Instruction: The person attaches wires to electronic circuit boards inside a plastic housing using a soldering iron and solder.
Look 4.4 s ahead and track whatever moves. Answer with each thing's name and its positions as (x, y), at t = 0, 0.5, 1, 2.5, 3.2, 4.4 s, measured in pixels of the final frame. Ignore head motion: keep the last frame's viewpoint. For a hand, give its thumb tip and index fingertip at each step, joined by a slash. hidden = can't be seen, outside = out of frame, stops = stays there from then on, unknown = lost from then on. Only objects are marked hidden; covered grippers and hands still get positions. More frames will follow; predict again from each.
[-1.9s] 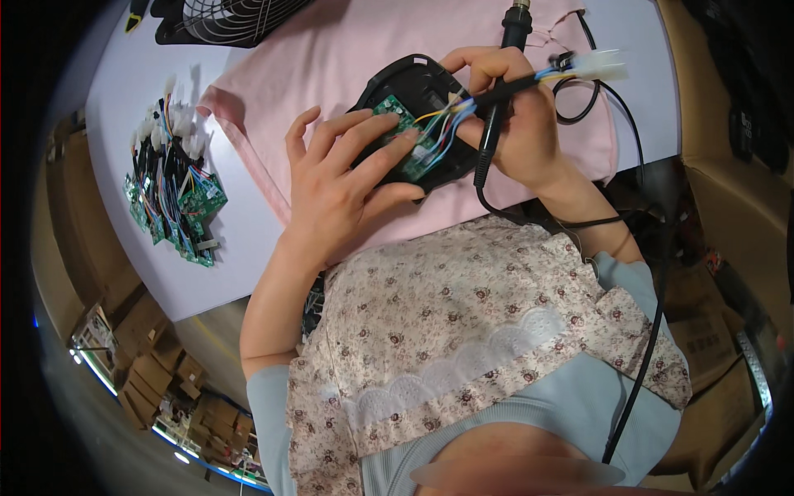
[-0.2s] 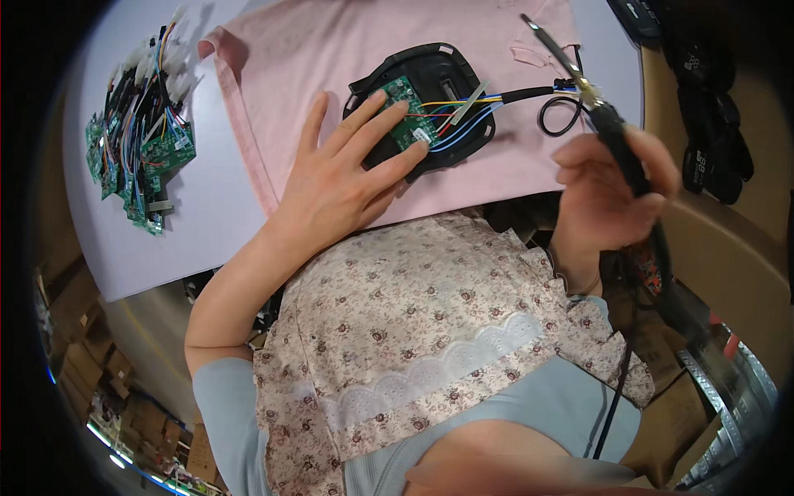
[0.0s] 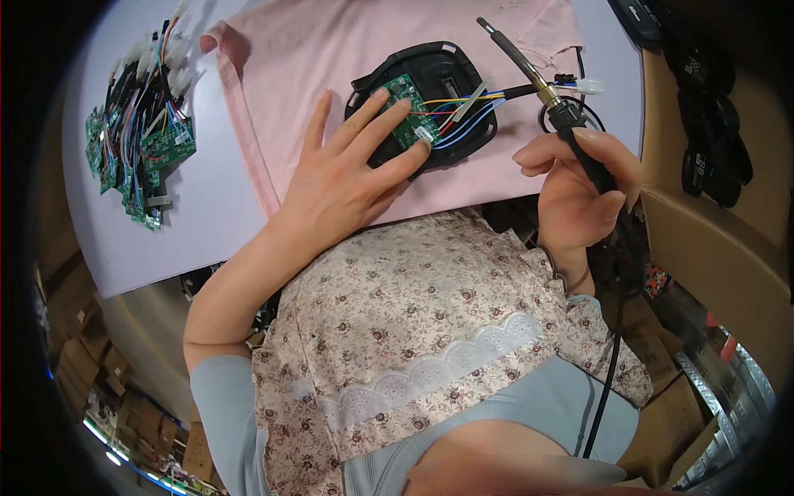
black soldering iron: (573, 130) (553, 171) (528, 179) (527, 176) (530, 175) (533, 72)
right hand: (623, 232)/(568, 123) (555, 184)/(573, 166) (508, 164)/(532, 162) (505, 166)/(531, 160) (514, 164)/(535, 159) (502, 58)/(525, 59)

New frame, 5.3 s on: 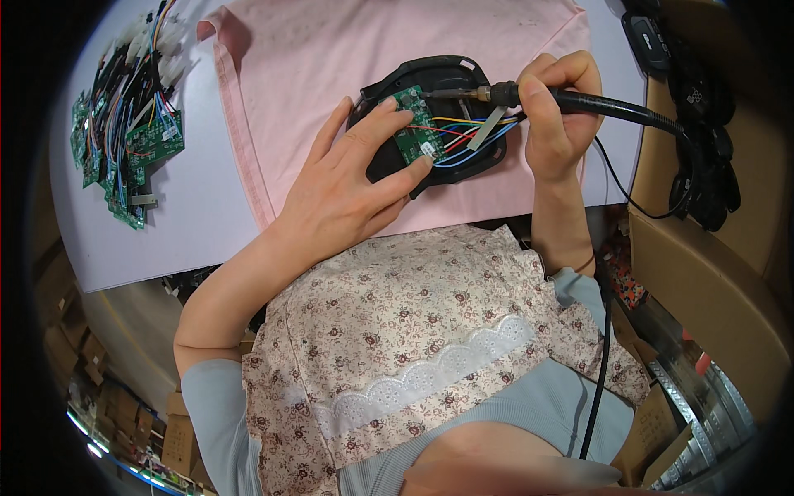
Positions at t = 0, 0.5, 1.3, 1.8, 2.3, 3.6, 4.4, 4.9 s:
black soldering iron: (546, 99) (546, 99) (539, 117) (529, 125) (524, 125) (521, 123) (641, 109) (604, 125)
right hand: (521, 82)/(544, 85) (521, 81)/(544, 86) (508, 109)/(532, 104) (497, 117)/(523, 114) (492, 120)/(517, 114) (487, 119)/(513, 113) (662, 134)/(648, 88) (562, 109)/(590, 94)

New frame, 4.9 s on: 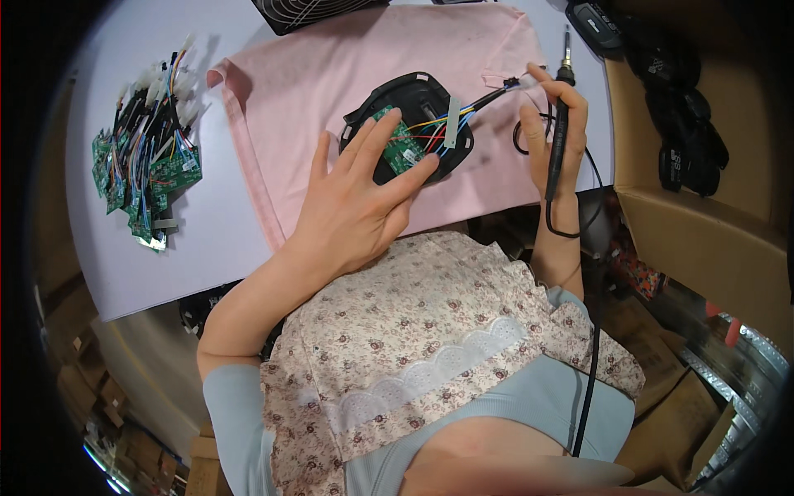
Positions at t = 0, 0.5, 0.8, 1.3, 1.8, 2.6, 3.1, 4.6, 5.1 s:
black soldering iron: (562, 109) (556, 100) (581, 142) (524, 128) (470, 115) (467, 120) (457, 127) (458, 127) (477, 109)
black plastic housing: (409, 128) (411, 127) (408, 128) (397, 143) (389, 145) stops
green circuit board with wires: (397, 143) (400, 147) (401, 148) (383, 155) (372, 156) (370, 157) (380, 157) (374, 154) (378, 159)
left hand: (403, 198)/(428, 161) (417, 170)/(407, 109) (427, 171)/(404, 109) (366, 135)/(361, 114) (345, 168)/(345, 147) (332, 197)/(365, 190) (403, 172)/(414, 119) (404, 176)/(404, 147) (400, 157)/(386, 121)
right hand: (521, 105)/(542, 84) (510, 84)/(538, 67) (477, 135)/(512, 130) (449, 142)/(498, 130) (431, 132)/(442, 114) (436, 128)/(436, 116) (430, 138)/(431, 128) (407, 141)/(432, 121) (428, 124)/(450, 99)

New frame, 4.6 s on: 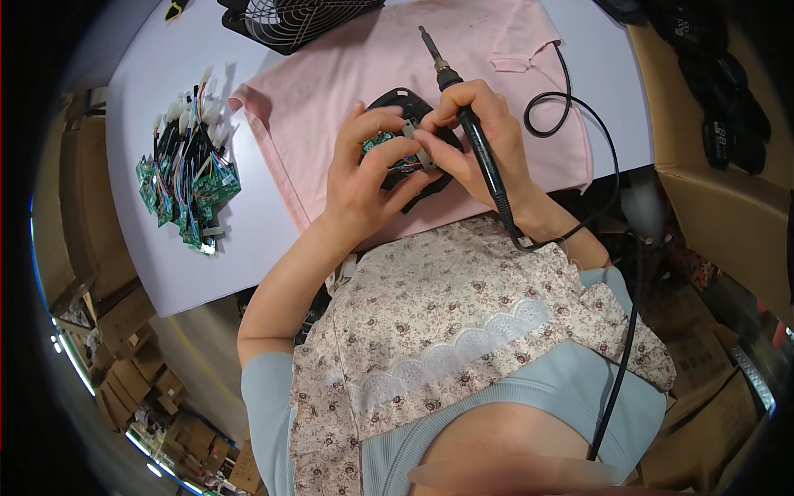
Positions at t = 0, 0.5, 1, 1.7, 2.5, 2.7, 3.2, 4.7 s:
black soldering iron: (466, 118) (486, 96) (478, 102) (479, 109) (477, 107) (479, 107) (542, 90) (470, 128)
green circuit board with wires: (388, 154) (396, 157) (397, 161) (398, 164) (398, 166) (396, 162) (403, 164) (398, 156)
left hand: (425, 171)/(415, 145) (419, 153)/(396, 121) (423, 152)/(403, 134) (419, 156)/(407, 138) (422, 149)/(410, 133) (420, 159)/(412, 135) (409, 166)/(409, 136) (423, 163)/(417, 157)
right hand: (419, 137)/(439, 116) (440, 118)/(458, 90) (434, 123)/(452, 97) (433, 124)/(448, 101) (436, 127)/(447, 102) (436, 124)/(449, 99) (516, 92)/(511, 69) (441, 134)/(435, 123)

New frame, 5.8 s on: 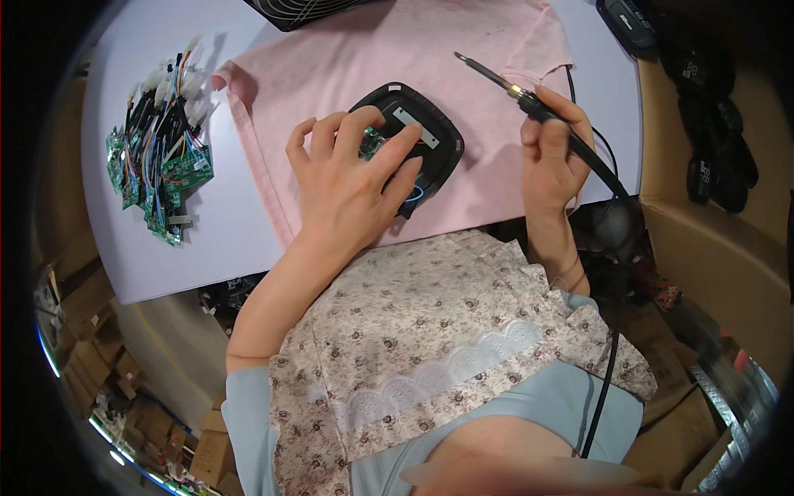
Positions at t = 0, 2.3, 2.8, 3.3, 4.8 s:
black soldering iron: (552, 124) (544, 167) (543, 165) (542, 164) (520, 139)
right hand: (550, 125)/(540, 91) (536, 161)/(551, 152) (535, 161)/(553, 153) (535, 159)/(553, 152) (507, 132)/(527, 121)

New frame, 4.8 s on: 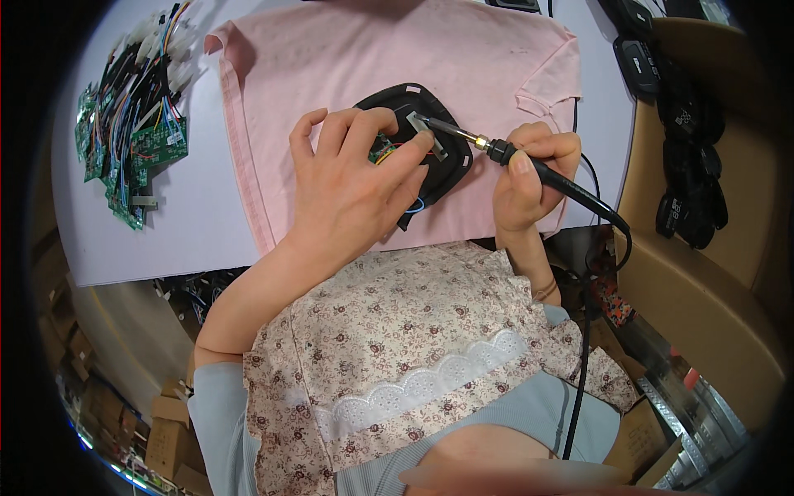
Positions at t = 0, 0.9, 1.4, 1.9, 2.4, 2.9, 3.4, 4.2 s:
black soldering iron: (527, 165) (527, 163) (526, 162) (526, 162) (529, 163) (524, 163) (523, 165) (611, 86)
green circuit board with wires: (387, 155) (386, 155) (387, 155) (387, 155) (387, 154) (387, 156) (387, 157) (396, 183)
left hand: (411, 172)/(427, 139) (412, 171)/(427, 139) (412, 172)/(428, 138) (411, 172)/(427, 139) (411, 170)/(429, 138) (409, 171)/(427, 139) (409, 171)/(427, 140) (396, 165)/(411, 127)

